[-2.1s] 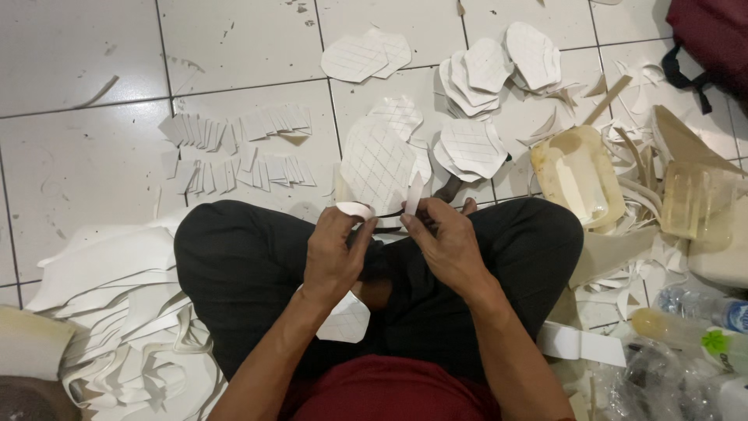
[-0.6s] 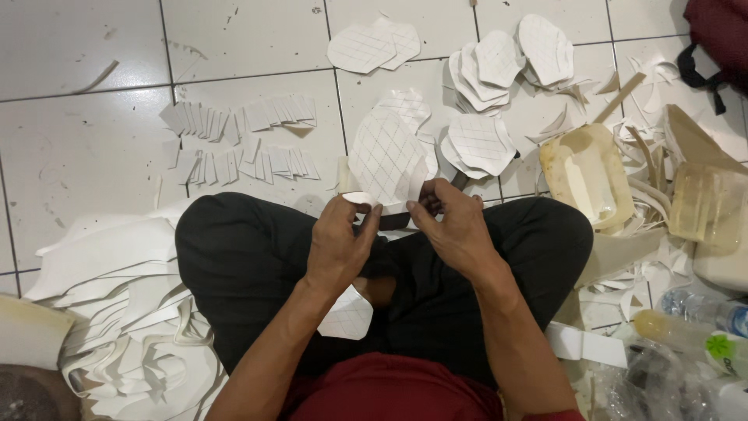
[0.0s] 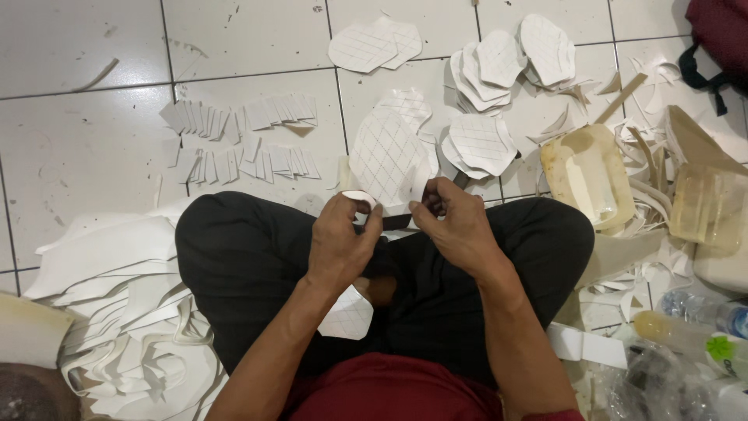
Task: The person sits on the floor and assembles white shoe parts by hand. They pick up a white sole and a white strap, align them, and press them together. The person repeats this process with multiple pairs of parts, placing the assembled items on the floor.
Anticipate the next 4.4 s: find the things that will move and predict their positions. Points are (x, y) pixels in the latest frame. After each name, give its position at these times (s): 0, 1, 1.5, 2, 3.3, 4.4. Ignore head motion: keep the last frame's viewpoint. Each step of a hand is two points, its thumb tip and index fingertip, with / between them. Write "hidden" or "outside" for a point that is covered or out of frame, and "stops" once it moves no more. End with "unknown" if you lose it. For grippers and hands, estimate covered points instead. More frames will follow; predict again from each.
left hand: (378, 213)/(370, 220) (378, 210)/(370, 219) (380, 209)/(368, 206) (400, 218)/(401, 213) stops
right hand: (413, 211)/(420, 207) (412, 208)/(420, 204) (411, 209)/(418, 202) (412, 214)/(420, 203) (416, 181)/(429, 178) (415, 166)/(418, 172)

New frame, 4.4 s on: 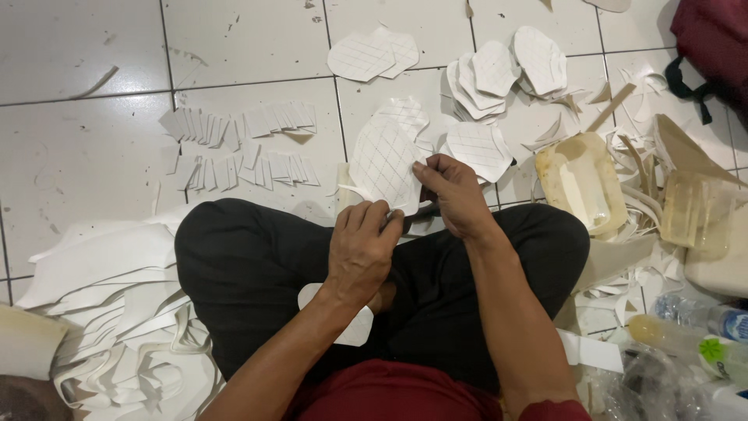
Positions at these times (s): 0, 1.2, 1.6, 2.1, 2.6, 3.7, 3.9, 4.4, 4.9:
white crosshatched sole piece: (386, 166) (386, 166) (386, 166) (386, 166) (386, 166) (386, 166) (399, 168) (408, 200) (419, 222)
white U-shaped strap: (396, 212) (375, 213) (372, 206) (373, 206) (372, 206) (373, 207) hidden hidden hidden
left hand: (397, 222)/(403, 220) (372, 220)/(367, 222) (374, 217)/(366, 216) (367, 198)/(361, 193) (365, 199)/(359, 196) (366, 188)/(357, 177) (365, 177)/(358, 176) (359, 215)/(356, 213) (393, 248)/(382, 263)
right hand: (415, 172)/(418, 178) (401, 236)/(392, 220) (395, 236)/(385, 221) (395, 240)/(382, 222) (393, 239)/(381, 222) (392, 240)/(380, 222) (394, 239)/(382, 223) (431, 247)/(428, 237) (422, 250)/(418, 241)

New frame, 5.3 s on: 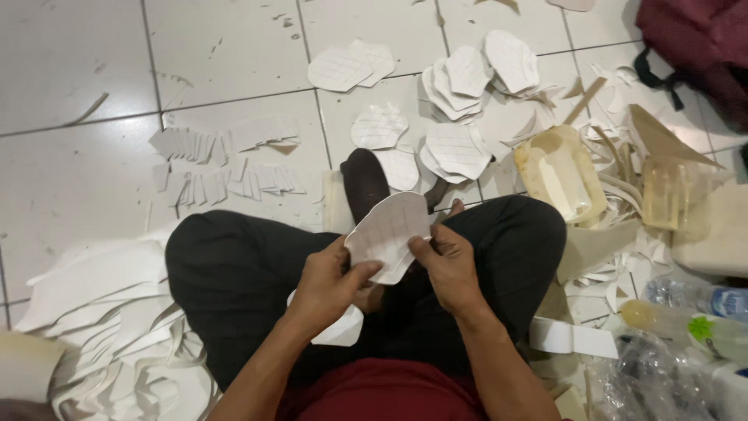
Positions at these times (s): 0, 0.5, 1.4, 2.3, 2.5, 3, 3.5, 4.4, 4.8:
white crosshatched sole piece: (389, 236) (390, 254) (397, 252) (492, 226) (493, 215) (589, 64) (506, 58) stops
left hand: (382, 268)/(375, 258) (378, 278)/(377, 277) (374, 279)/(383, 280) (246, 235)/(242, 223) (224, 226)/(213, 217) (217, 205)/(215, 213) (218, 206)/(212, 213) (211, 266)/(186, 246) (182, 321)/(171, 297)
right hand: (414, 243)/(421, 253) (398, 276)/(398, 266) (400, 297)/(397, 279) (520, 237)/(528, 226) (533, 218)/(537, 202) (625, 65)/(640, 48) (502, 111)/(507, 101) (520, 183)/(528, 195) (544, 174)/(551, 187)

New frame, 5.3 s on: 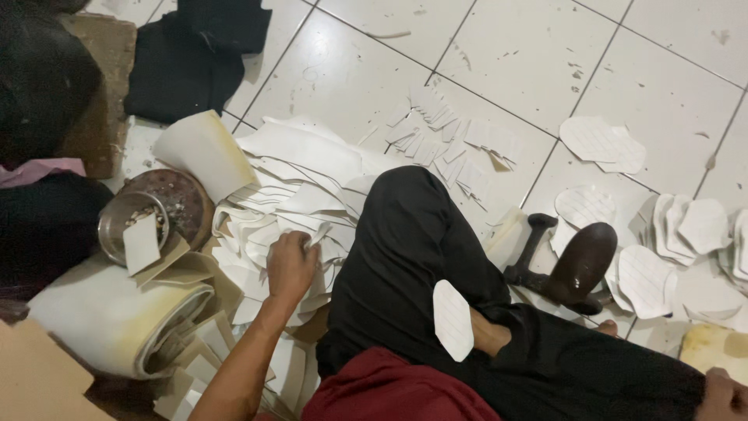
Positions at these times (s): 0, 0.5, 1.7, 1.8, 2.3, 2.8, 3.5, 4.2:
white U-shaped strap: (314, 237) (340, 197) (608, 360) (615, 356) (608, 344) (598, 334) (580, 341) (573, 337)
left hand: (315, 251)/(310, 246) (322, 212)/(313, 217) (602, 347)/(588, 302) (605, 348)/(597, 317) (596, 344)/(593, 320) (580, 327)/(581, 297) (580, 306)/(573, 303) (542, 277)/(546, 302)
right hand: (725, 369)/(732, 386) (710, 380)/(708, 378) (636, 386)/(620, 389) (660, 380)/(633, 380) (647, 361)/(627, 344) (617, 357)/(625, 345) (597, 361)/(597, 347) (596, 359)/(596, 346)

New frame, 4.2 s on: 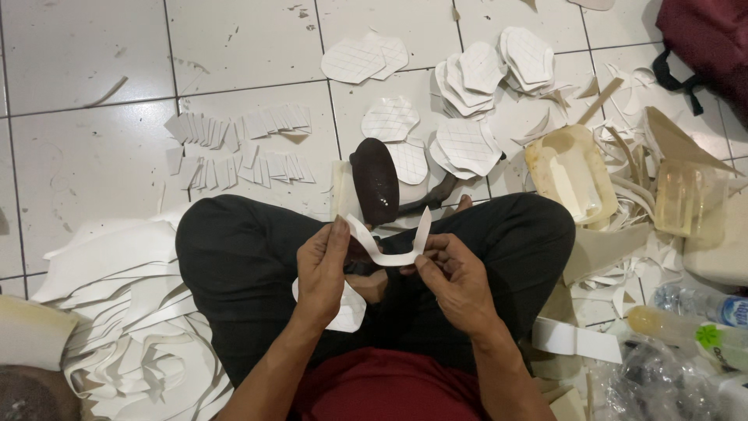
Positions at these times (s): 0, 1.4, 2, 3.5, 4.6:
white U-shaped strap: (395, 260) (441, 135) (437, 131) (479, 133) (483, 128)
glossy white crosshatched sole piece: (390, 119) (390, 119) (390, 119) (368, 96) (372, 175)
left hand: (340, 231)/(363, 246) (360, 113)/(363, 123) (416, 101)/(420, 106) (362, 108)/(354, 105) (373, 155)/(352, 127)
right hand: (418, 265)/(416, 252) (464, 158)/(471, 150) (454, 150)/(455, 147) (473, 145)/(473, 144) (479, 148)/(478, 143)

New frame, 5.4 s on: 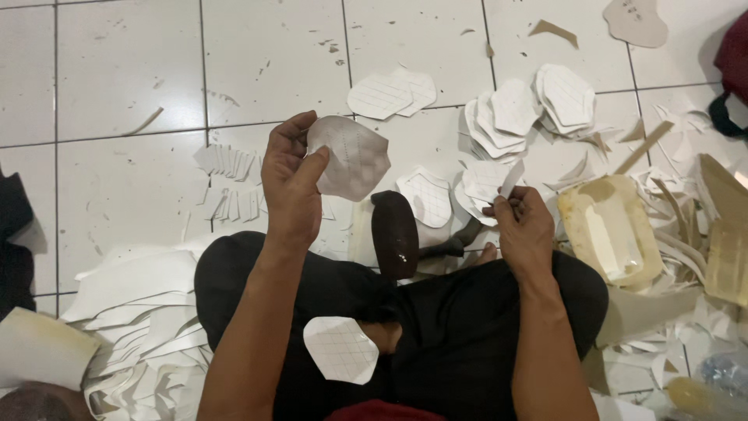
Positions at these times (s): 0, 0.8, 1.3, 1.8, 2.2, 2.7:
white U-shaped strap: (507, 185) (503, 186) (504, 187) (511, 205) (509, 202) (508, 199)
glossy white crosshatched sole piece: (348, 158) (363, 136) (378, 158) stops
white crosshatched sole piece: (340, 350) (340, 350) (340, 350) (343, 356) (369, 295) (386, 234)
left hand: (329, 159)/(312, 125) (330, 148)/(323, 109) (337, 225)/(332, 204) (334, 357)/(341, 329) (373, 296)/(362, 255) (370, 227)/(346, 199)
right hand: (501, 206)/(503, 200) (498, 207)/(499, 201) (499, 209)/(501, 202) (504, 225)/(505, 224) (503, 224)/(505, 217) (501, 225)/(503, 216)

